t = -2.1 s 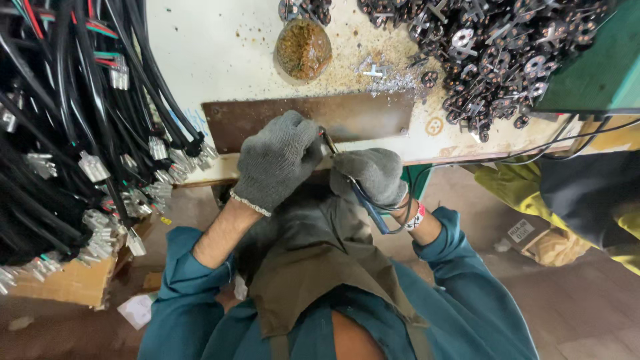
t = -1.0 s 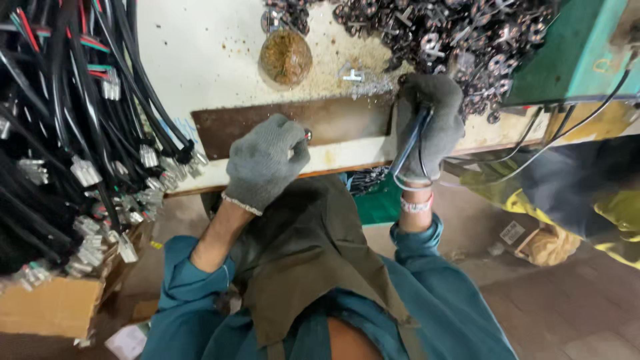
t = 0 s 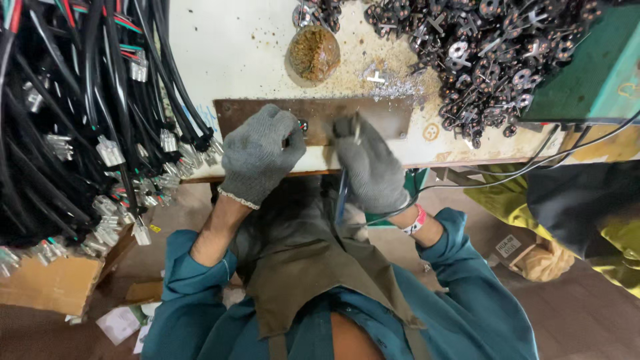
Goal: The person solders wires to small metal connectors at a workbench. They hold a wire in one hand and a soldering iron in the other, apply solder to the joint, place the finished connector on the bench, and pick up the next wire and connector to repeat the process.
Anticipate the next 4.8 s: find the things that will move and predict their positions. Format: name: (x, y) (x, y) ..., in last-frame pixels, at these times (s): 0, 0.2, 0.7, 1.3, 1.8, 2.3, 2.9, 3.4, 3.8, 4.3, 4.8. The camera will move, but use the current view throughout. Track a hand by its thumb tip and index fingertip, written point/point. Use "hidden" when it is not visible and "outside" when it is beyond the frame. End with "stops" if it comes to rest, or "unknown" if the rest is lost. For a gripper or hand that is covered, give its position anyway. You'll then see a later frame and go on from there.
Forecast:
blue-handled soldering iron: (346, 172) (353, 172) (346, 171) (391, 163) (366, 157) (398, 150) (387, 150) (388, 153) (374, 169) (381, 171) (370, 169)
small round metal connector: (302, 125) (302, 124) (303, 125) (330, 138) (324, 144) hidden hidden hidden hidden hidden hidden
small round metal connector: (340, 128) (337, 133) (349, 118) stops
black cable with colored wires: hidden hidden hidden hidden hidden hidden hidden hidden (284, 178) (274, 180) (283, 195)
left hand: (294, 130)/(291, 131) (294, 131)/(292, 131) (294, 130)/(291, 133) (321, 146)/(318, 143) (295, 163)/(284, 145) (312, 49)/(322, 14) (107, 90)/(73, 67) (271, 184)/(269, 161) (302, 178)/(300, 172) (239, 222)/(240, 204) (235, 208)/(219, 193)
right hand: (347, 156)/(339, 140) (346, 153)/(342, 139) (345, 152)/(349, 138) (373, 146)/(378, 140) (336, 141)/(360, 132) (370, 133)/(396, 125) (362, 136)/(384, 128) (353, 155)/(361, 136) (329, 171)/(357, 145) (341, 168)/(349, 163) (328, 184)/(358, 151)

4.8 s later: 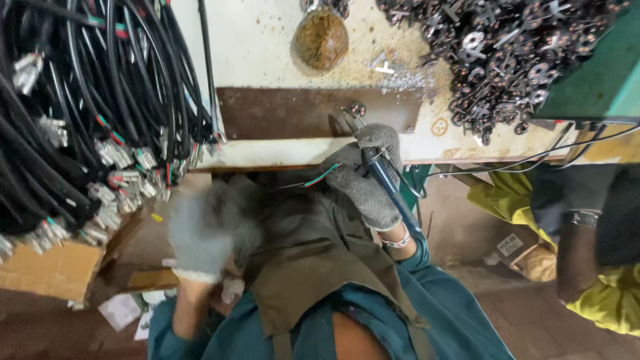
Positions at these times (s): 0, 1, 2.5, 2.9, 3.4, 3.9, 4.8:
blue-handled soldering iron: (375, 163) (380, 162) (371, 174) (364, 179) stops
black cable with colored wires: (285, 187) (304, 176) (314, 129) (317, 128) hidden hidden hidden
left hand: (236, 199)/(221, 183) (321, 178)/(318, 171) (324, 129)/(319, 125) (328, 128)/(322, 124) (330, 133)/(329, 119) stops
right hand: (332, 177)/(363, 144) (332, 169)/(354, 144) (352, 164)/(366, 148) (349, 157)/(352, 154) (348, 156)/(353, 153) (349, 158)/(352, 155) (344, 161)/(349, 151)

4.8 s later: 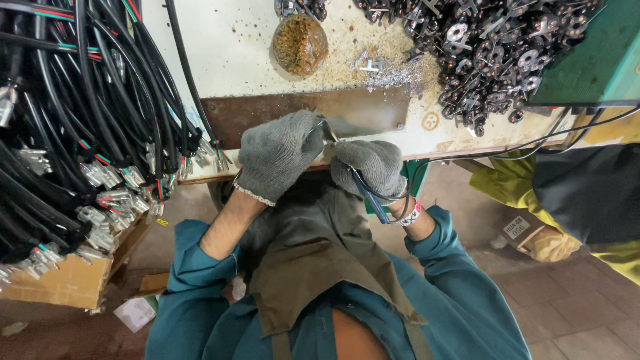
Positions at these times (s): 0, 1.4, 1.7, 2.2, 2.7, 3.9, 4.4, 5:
blue-handled soldering iron: (356, 176) (356, 166) (362, 162) (367, 154) (376, 152) (346, 156) (347, 156) (352, 152)
small round metal connector: (320, 119) (308, 117) (301, 114) (300, 115) (296, 105) (313, 130) stops
black cable with colored wires: hidden (296, 144) (294, 149) (284, 158) (289, 145) (305, 145) (310, 138) (305, 134)
left hand: (319, 136)/(316, 122) (315, 139)/(297, 131) (305, 157)/(306, 146) (306, 157)/(306, 148) (303, 137)/(296, 134) (307, 160)/(301, 152) (308, 146)/(306, 135) (308, 137)/(304, 129)
right hand: (336, 161)/(339, 152) (325, 161)/(345, 145) (323, 162)/(337, 144) (328, 158)/(335, 141) (333, 149)/(351, 136) (315, 147)/(337, 134) (316, 153)/(336, 135) (315, 141)/(331, 125)

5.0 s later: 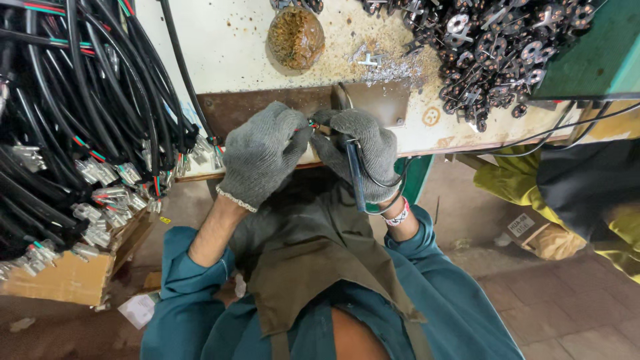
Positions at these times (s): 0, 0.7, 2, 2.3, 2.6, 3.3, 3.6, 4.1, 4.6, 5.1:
blue-handled soldering iron: (351, 148) (362, 172) (358, 173) (353, 178) (352, 178) (422, 112) (389, 159) (360, 147) (378, 153) (364, 152)
black cable with colored wires: (303, 130) (296, 138) hidden hidden hidden hidden hidden hidden hidden (271, 155)
small round metal connector: hidden hidden hidden hidden hidden hidden (358, 119) (347, 113) (336, 107) (336, 107)
left hand: (306, 133)/(302, 125) (305, 130)/(303, 123) (310, 131)/(303, 130) (311, 134)/(302, 133) (309, 130)/(302, 131) (310, 130)/(306, 132) (311, 130)/(306, 130) (310, 128)/(305, 131) (310, 133)/(303, 133) (272, 159)/(265, 144)
right hand: (313, 137)/(330, 120) (341, 163)/(344, 153) (337, 161)/(342, 153) (338, 152)/(341, 166) (331, 168)/(336, 158) (409, 79)/(417, 78) (375, 144)/(376, 135) (346, 132)/(343, 112) (350, 128)/(362, 127) (332, 128)/(364, 123)

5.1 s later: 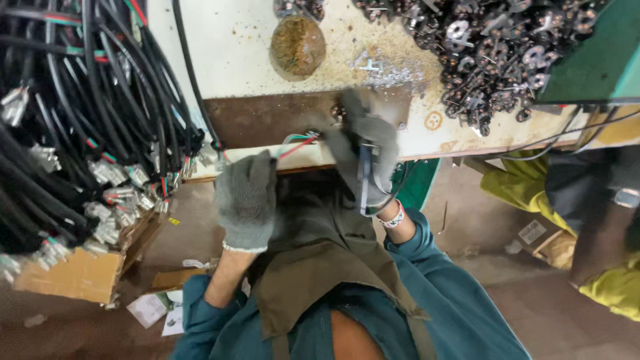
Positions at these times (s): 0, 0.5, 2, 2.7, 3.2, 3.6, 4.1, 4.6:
blue-handled soldering iron: (365, 155) (381, 149) (378, 158) (366, 162) (357, 160) (366, 163) (365, 164) (377, 165)
black cable with colored wires: (187, 62) (182, 47) (292, 173) (286, 169) (293, 171) (294, 172) (297, 172) (301, 169)
left hand: (276, 162)/(269, 147) (234, 73)/(181, 25) (302, 183)/(307, 158) (300, 164)/(300, 158) (304, 171)/(300, 160) (304, 173)/(303, 158) (312, 171)/(312, 161) (322, 167)/(319, 160)
right hand: (334, 132)/(365, 127) (359, 133)/(379, 135) (333, 150)/(354, 138) (333, 151)/(346, 145) (312, 164)/(334, 143) (323, 168)/(344, 150) (333, 166)/(352, 145) (340, 156)/(350, 148)

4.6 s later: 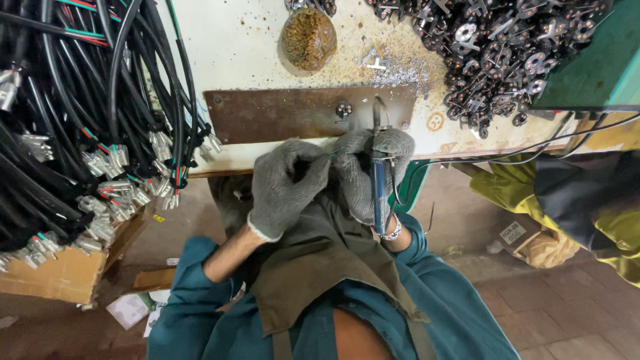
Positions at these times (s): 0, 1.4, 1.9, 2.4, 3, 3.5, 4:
blue-handled soldering iron: (379, 164) (369, 144) (366, 151) (368, 176) (362, 178) stops
small round metal connector: (343, 110) (334, 118) (321, 121) stops
black cable with colored wires: (302, 166) (276, 105) (291, 142) (227, 175) stops
left hand: (326, 165)/(322, 157) (297, 90)/(287, 92) (307, 132)/(303, 129) (313, 132)/(308, 126) (322, 136)/(313, 132) stops
right hand: (342, 154)/(353, 146) (334, 131)/(359, 121) (330, 161)/(348, 140) (350, 159)/(354, 152) (343, 161)/(346, 157) (344, 163)/(350, 153) (368, 136)/(369, 133)

